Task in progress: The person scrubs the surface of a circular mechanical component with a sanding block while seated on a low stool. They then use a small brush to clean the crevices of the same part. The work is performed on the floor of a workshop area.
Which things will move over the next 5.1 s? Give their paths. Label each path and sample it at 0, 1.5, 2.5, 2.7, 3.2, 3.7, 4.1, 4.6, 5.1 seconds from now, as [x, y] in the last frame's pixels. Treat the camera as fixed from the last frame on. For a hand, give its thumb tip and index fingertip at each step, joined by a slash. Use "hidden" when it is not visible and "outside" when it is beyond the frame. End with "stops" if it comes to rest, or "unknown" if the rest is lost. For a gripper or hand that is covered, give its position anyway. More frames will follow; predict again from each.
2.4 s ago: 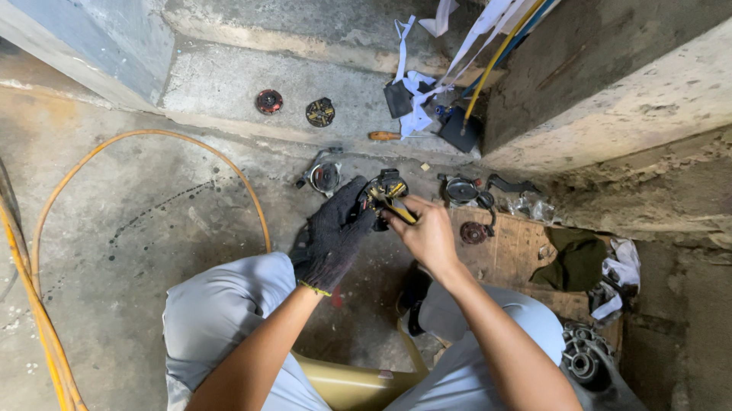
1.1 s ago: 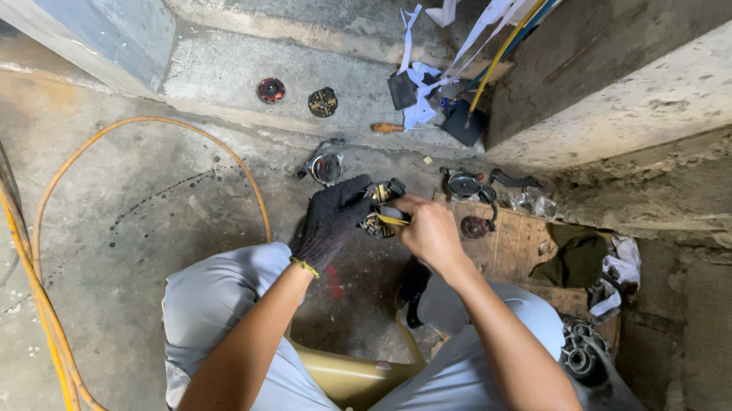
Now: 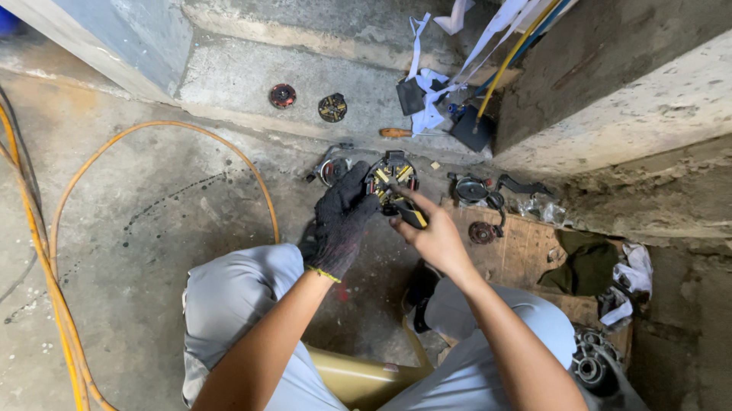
round black brush holder plate with brass slots: [391, 180] [393, 180] [371, 163] [368, 171] [404, 340] [417, 386] [423, 384] [422, 361] [399, 324]
black and yellow sanding block: [409, 212] [410, 214] [442, 186] [443, 201] [443, 391] outside outside [444, 380] [422, 349]
left hand: [376, 198]/[364, 165] [377, 195]/[366, 164] [359, 160]/[349, 129] [356, 179]/[357, 136] [384, 368]/[378, 318] outside/[389, 383] outside/[403, 383] [409, 396]/[400, 354] [387, 352]/[375, 317]
right hand: [394, 221]/[396, 188] [394, 220]/[394, 190] [412, 179]/[417, 159] [419, 187]/[424, 183] [436, 379]/[443, 366] outside [429, 406]/[444, 398] [421, 380]/[427, 362] [399, 350]/[397, 330]

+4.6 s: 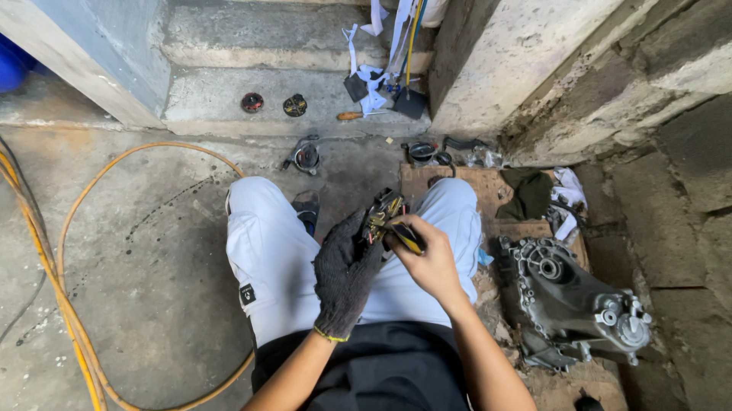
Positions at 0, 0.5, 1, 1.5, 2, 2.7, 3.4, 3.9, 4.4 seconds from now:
round black brush holder plate with brass slots: [383, 215] [368, 212] [365, 212] [360, 207] [311, 163] [303, 101] [328, 108] [377, 162] [311, 195]
black and yellow sanding block: [407, 237] [392, 238] [384, 238] [377, 235] [402, 214] [381, 125] [360, 108] stops
left hand: [379, 241]/[367, 216] [362, 234]/[349, 213] [356, 231]/[348, 212] [357, 234]/[350, 221] [303, 171]/[294, 155] [296, 101]/[296, 91] [320, 113]/[322, 105] [371, 164]/[377, 155] [321, 186]/[327, 182]
right hand: [389, 240]/[390, 224] [374, 241]/[369, 227] [368, 241]/[367, 229] [368, 238]/[369, 216] [398, 202]/[389, 196] [372, 122]/[374, 117] [356, 102]/[350, 94] [382, 182]/[385, 171] [403, 203]/[405, 188]

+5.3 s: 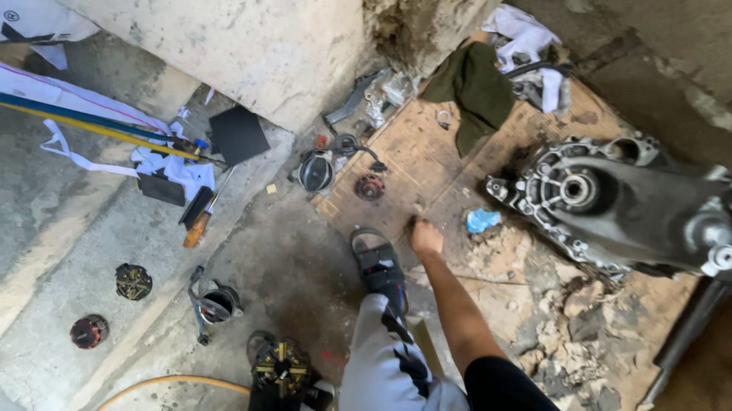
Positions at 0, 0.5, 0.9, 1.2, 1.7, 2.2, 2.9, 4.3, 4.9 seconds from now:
round black brush holder plate with brass slots: [281, 368] [305, 317] [314, 386] outside outside outside outside outside outside
left hand: [270, 352]/[274, 330] [292, 344]/[286, 308] outside/[282, 373] outside outside outside outside outside outside
right hand: [401, 214]/[413, 207] [405, 218]/[406, 208] [435, 301]/[433, 286] outside outside outside outside outside outside

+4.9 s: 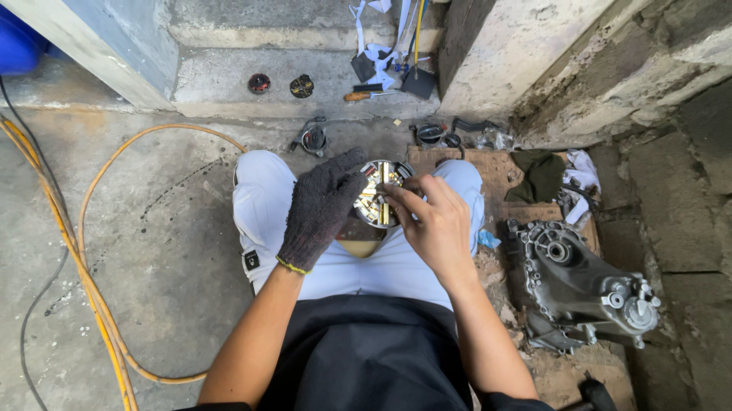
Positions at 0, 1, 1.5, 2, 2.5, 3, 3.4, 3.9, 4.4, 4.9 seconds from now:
round black brush holder plate with brass slots: [383, 193] [378, 183] [374, 189] [373, 190] [376, 189] [377, 192] [378, 194] [382, 207] [376, 201] [375, 209]
left hand: [361, 180]/[358, 158] [367, 212]/[361, 169] [368, 209]/[350, 170] [367, 213]/[360, 185] [374, 223]/[355, 180] [375, 230]/[363, 194] [380, 228]/[364, 190] [385, 245]/[356, 190] [383, 224]/[362, 181] [386, 248]/[367, 192]
right hand: [390, 203]/[387, 187] [386, 201]/[388, 186] [382, 210]/[381, 202] [381, 210]/[380, 194] [385, 209]/[382, 188] [382, 213]/[382, 197] [383, 218]/[383, 204] [384, 231]/[384, 213] [383, 218]/[386, 204] [392, 226]/[390, 212]

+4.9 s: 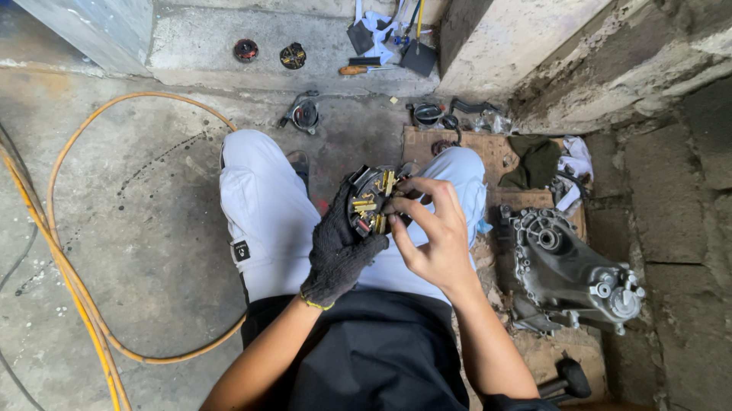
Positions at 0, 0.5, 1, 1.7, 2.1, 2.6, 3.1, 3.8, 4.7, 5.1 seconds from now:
round black brush holder plate with brass slots: [377, 200] [380, 208] [378, 207] [387, 212] [391, 209] [396, 202] [386, 195] [380, 192] stops
left hand: [388, 242]/[369, 181] [393, 249]/[373, 184] [388, 249]/[366, 181] [383, 250]/[355, 190] [378, 243]/[357, 192] [380, 230]/[367, 190] [376, 223]/[353, 188] [370, 218]/[346, 187] [367, 216]/[347, 189] [365, 212]/[348, 187]
right hand: [395, 219]/[394, 204] [394, 223]/[397, 209] [392, 229]/[395, 211] [394, 229]/[397, 213] [392, 225]/[396, 212] [392, 222]/[397, 210] [387, 219]/[388, 203] [383, 219]/[381, 202] stops

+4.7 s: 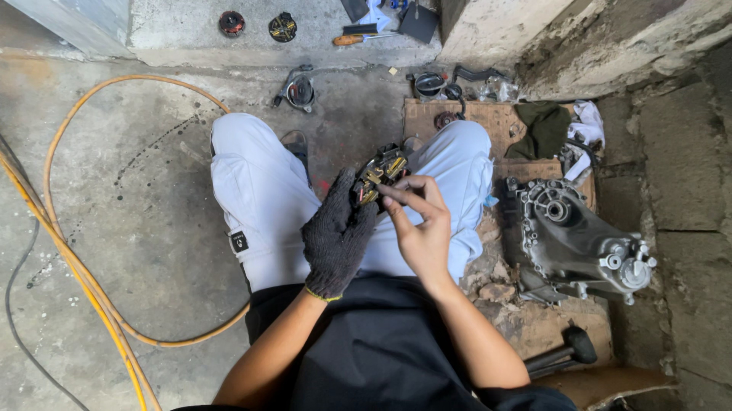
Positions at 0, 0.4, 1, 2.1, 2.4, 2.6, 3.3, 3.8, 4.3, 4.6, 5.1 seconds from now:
round black brush holder plate with brass slots: [379, 176] [379, 174] [372, 177] [368, 177] [364, 175] [363, 174] [354, 176] stops
left hand: [368, 199]/[346, 172] [366, 196]/[347, 170] [362, 201]/[337, 172] [359, 200]/[336, 174] [357, 201]/[333, 174] [357, 203]/[333, 175] [357, 203]/[340, 172] [357, 204]/[340, 174] [370, 215]/[356, 191] [366, 216]/[347, 190] [363, 211]/[351, 194]
right hand: [383, 203]/[381, 187] [383, 202]/[380, 187] [380, 201]/[377, 185] [375, 203]/[372, 186] [374, 205]/[370, 186] [373, 206]/[367, 186] [360, 201]/[363, 181] [364, 204]/[358, 184] [365, 213]/[366, 185] stops

